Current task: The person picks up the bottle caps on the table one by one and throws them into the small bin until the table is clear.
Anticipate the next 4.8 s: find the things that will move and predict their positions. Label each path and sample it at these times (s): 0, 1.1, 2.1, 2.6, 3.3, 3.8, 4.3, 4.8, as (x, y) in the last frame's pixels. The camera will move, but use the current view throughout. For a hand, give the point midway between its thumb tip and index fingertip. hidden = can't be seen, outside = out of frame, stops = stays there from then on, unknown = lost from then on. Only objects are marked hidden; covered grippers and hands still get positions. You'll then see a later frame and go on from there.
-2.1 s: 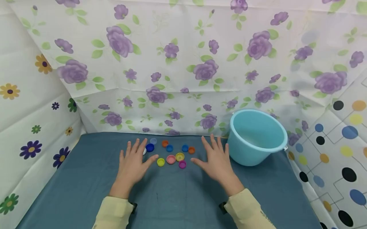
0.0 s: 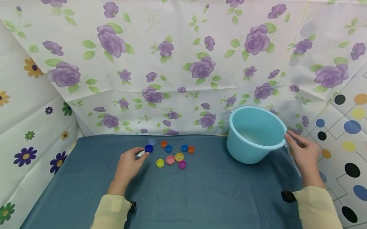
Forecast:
white bottle cap: (141, 153) (140, 152) (140, 152) (140, 151) (139, 152) (138, 152) (144, 142) (165, 125)
light blue plastic bucket: (256, 134) (245, 134) stops
left hand: (147, 150) (141, 150) (140, 151) (140, 150) (138, 152) (138, 151) (144, 141) (164, 125)
right hand: (283, 134) (270, 134) stops

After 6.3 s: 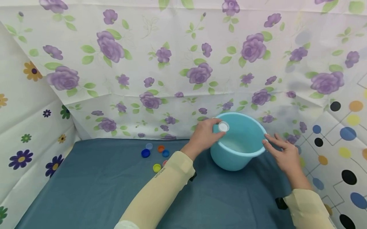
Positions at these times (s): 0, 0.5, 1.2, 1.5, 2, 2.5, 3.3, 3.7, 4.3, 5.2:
white bottle cap: (224, 127) (225, 130) (222, 145) stops
left hand: (221, 126) (223, 130) (216, 126) (196, 120) (157, 126) (141, 141) (144, 151) stops

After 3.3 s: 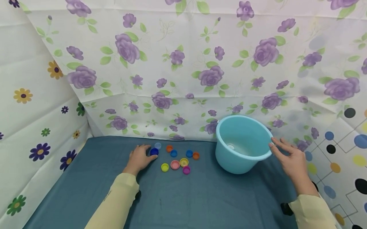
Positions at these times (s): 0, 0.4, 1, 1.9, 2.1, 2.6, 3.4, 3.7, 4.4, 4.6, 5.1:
dark blue bottle cap: (154, 152) (154, 152) (152, 152) (151, 151) (153, 148) (163, 140) (191, 125) (199, 124) (217, 125) (222, 126) (231, 134)
left hand: (153, 150) (153, 151) (151, 152) (151, 150) (153, 147) (163, 139) (190, 126) (198, 125) (216, 125) (221, 128) (229, 135)

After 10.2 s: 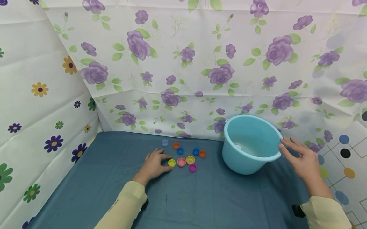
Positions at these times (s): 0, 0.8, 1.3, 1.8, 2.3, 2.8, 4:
yellow-green bottle cap: (171, 163) (169, 159) (175, 149) (192, 133) (210, 126) (224, 125) (249, 141)
left hand: (171, 161) (169, 159) (175, 149) (192, 134) (210, 127) (224, 127) (246, 142)

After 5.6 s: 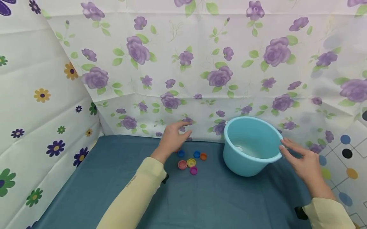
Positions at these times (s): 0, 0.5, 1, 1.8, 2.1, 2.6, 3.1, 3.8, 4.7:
left hand: (189, 127) (168, 135) (164, 140) (165, 145) (165, 146) (165, 146) (165, 145) (163, 149) (163, 144)

